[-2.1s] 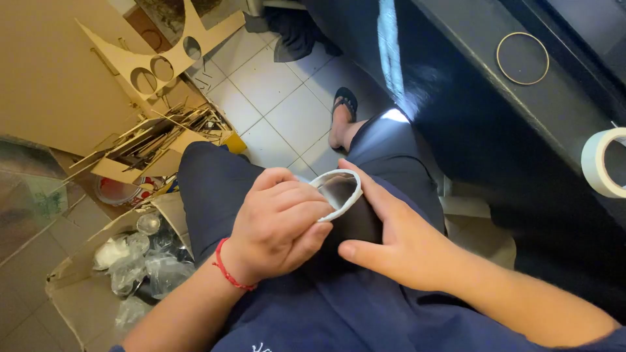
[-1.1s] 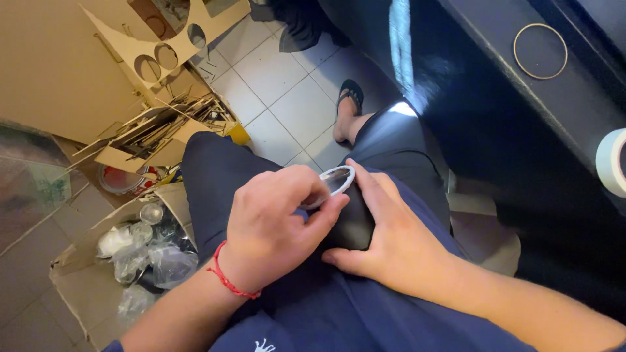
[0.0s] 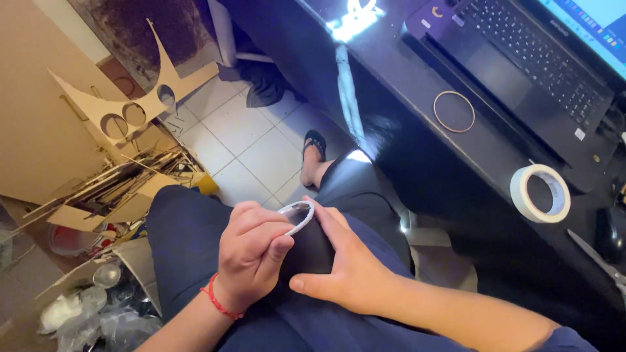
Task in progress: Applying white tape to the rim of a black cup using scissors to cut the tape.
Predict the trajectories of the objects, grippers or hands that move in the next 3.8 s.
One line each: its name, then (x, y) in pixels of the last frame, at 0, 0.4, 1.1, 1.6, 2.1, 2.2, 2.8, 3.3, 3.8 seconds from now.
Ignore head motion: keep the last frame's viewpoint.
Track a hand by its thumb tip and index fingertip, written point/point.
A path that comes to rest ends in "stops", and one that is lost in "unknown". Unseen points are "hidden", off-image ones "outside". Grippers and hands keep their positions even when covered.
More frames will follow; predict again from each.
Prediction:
black cup with steel interior: (305, 242) (262, 257) (219, 205) (217, 190) (209, 178) (206, 174) (272, 240) (298, 260) (304, 265)
strip of white tape: hidden hidden hidden hidden outside outside (325, 223) (354, 246) (335, 252)
left hand: (286, 239)/(294, 235) (245, 231)/(258, 246) (200, 203)/(212, 223) (190, 185)/(209, 175) (190, 171)/(203, 154) (185, 165)/(202, 146) (249, 196)/(274, 170) (292, 223)/(306, 183) (305, 234)/(315, 195)
right hand: (294, 282)/(307, 199) (304, 230)/(295, 211) outside unknown

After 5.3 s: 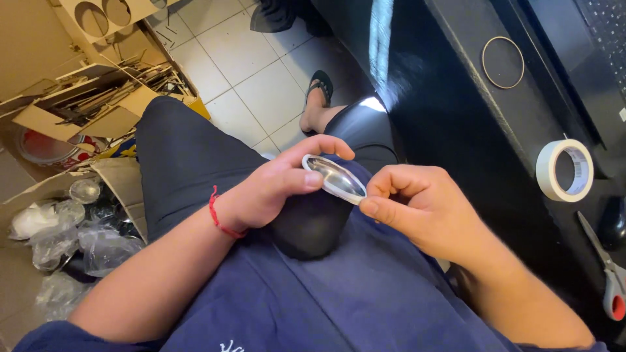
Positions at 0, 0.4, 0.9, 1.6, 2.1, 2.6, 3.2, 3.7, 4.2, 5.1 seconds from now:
black cup with steel interior: (315, 210) (314, 212) (313, 222) (320, 236) (322, 222) (316, 225) (314, 229) (305, 233) (309, 230) (324, 232)
strip of white tape: (344, 195) (338, 194) (334, 201) (335, 232) (343, 229) (336, 218) (325, 221) (314, 212) (322, 197) hidden
left hand: (318, 179)/(347, 156) (308, 175)/(349, 161) (297, 173)/(360, 165) (309, 191)/(377, 160) (316, 183)/(358, 141) (300, 170)/(356, 146) (302, 171)/(360, 151) (292, 167)/(361, 149) (294, 167)/(348, 135) (317, 189)/(323, 141)
right hand: (360, 203)/(375, 213) (367, 204)/(380, 213) (360, 212)/(366, 215) (367, 220)/(367, 223) (375, 222)/(383, 228) (375, 208)/(379, 220) (362, 206)/(361, 214) (360, 211)/(360, 203) (375, 229)/(362, 196) (335, 216)/(331, 212)

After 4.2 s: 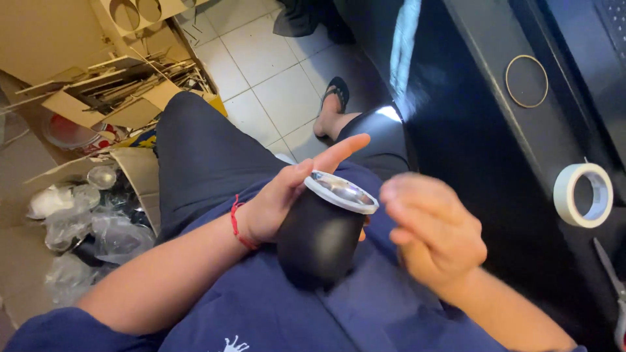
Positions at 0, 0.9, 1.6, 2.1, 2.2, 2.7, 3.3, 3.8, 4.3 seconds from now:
black cup with steel interior: (324, 232) (339, 235) (335, 244) (329, 223) (326, 224) (323, 209) (327, 199) (317, 194) (298, 190)
left hand: (316, 168)/(368, 142) (338, 191)/(344, 145) (338, 218)/(341, 210) (289, 206)/(306, 204) (278, 197)/(298, 202) (308, 179)/(329, 177) (309, 169)/(323, 181) (308, 170)/(291, 188) (282, 164)/(275, 183)
right hand: (390, 236)/(379, 202) (352, 219)/(347, 216) (369, 217)/(362, 229) (370, 196)/(336, 158) (360, 206)/(311, 188) (342, 209)/(309, 169) (335, 210)/(336, 147) (321, 223)/(329, 145) outside

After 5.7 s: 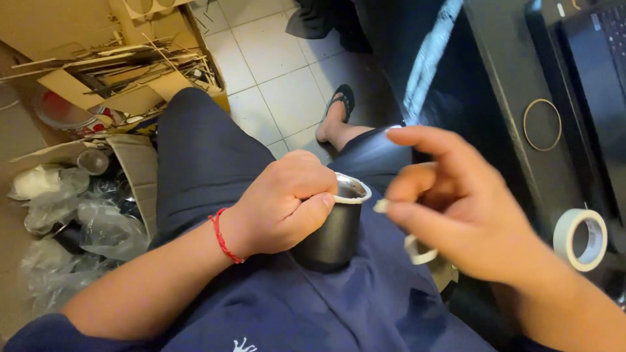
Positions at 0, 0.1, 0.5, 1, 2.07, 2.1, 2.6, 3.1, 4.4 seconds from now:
black cup with steel interior: (333, 225) (334, 236) (344, 246) (340, 244) (334, 243) (334, 243) (330, 242) (328, 255) (342, 285)
strip of white tape: (411, 246) (393, 256) (387, 248) (383, 239) (353, 221) (353, 221) (346, 220) (330, 230) (329, 304)
left hand: (329, 194)/(315, 210) (337, 207)/(322, 219) (353, 224)/(333, 231) (352, 217)/(324, 231) (340, 205)/(314, 218) (340, 204)/(313, 216) (328, 202)/(303, 212) (324, 207)/(303, 220) (325, 260)/(300, 253)
right hand: (393, 210)/(393, 134) (376, 226)/(371, 141) (382, 239)/(369, 147) (377, 234)/(368, 138) (375, 224)/(370, 157) (374, 224)/(368, 161) (378, 229)/(372, 217) (366, 230)/(366, 182) (374, 250)/(369, 203)

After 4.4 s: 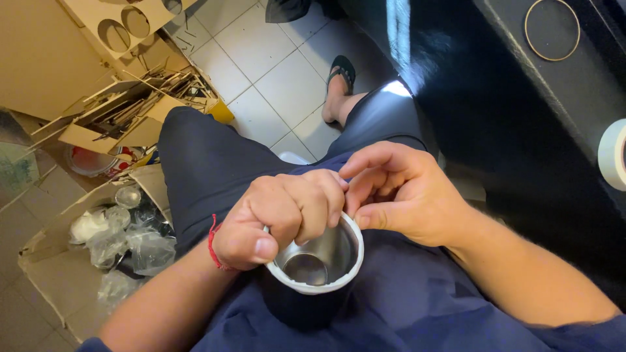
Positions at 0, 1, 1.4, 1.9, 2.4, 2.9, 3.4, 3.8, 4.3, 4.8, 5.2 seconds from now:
black cup with steel interior: (311, 271) (308, 252) (302, 259) (312, 260) (310, 273) (352, 278) (357, 277) (372, 283) (367, 179) (591, 64) (600, 3)
strip of white tape: (323, 288) (310, 241) (300, 228) (305, 232) hidden hidden hidden hidden hidden hidden hidden
left hand: (275, 251)/(270, 245) (280, 201)/(293, 217) (284, 199)/(299, 190) (297, 203)/(304, 194) (337, 251)/(333, 239) (303, 254)/(328, 243) (331, 260)/(340, 242) (360, 275)/(363, 243) (336, 190)/(337, 176) (358, 179)/(365, 90) (293, 152)/(293, 142)
right hand: (358, 224)/(346, 176) (354, 187)/(352, 154) (341, 220)/(335, 208) (345, 232)/(332, 219) (348, 260)/(334, 245) (381, 210)/(381, 237) (390, 223)/(378, 235) (421, 226)/(396, 243) (472, 193)/(361, 154) (609, 112)/outside (597, 29)/outside

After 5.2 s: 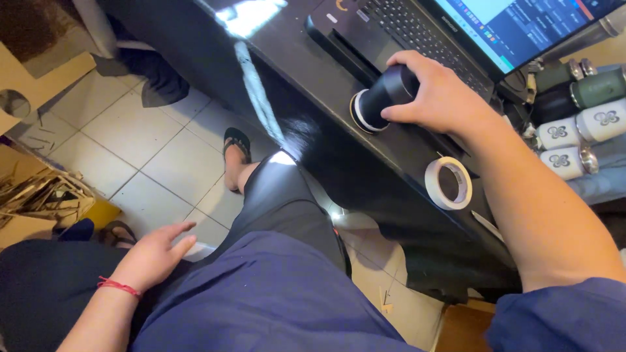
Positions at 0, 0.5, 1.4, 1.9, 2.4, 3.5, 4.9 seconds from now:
black cup with steel interior: (384, 98) (381, 97) (387, 97) (389, 104) (375, 135) (380, 145) (92, 162)
thin wooden ring: (367, 113) (367, 113) (368, 108) (344, 111) (326, 146) (337, 157) (309, 48)
left hand: (195, 239)/(193, 227) (196, 243)/(196, 233) (192, 235)/(194, 228) (306, 188)/(282, 93) (345, 186)/(336, 101) (358, 193)/(356, 109) (117, 176)/(62, 127)
right hand: (388, 115)/(389, 71) (381, 115)/(382, 69) (388, 119)/(390, 68) (391, 128)/(404, 69) (381, 165)/(387, 99) (398, 161)/(382, 110) (180, 57)/outside

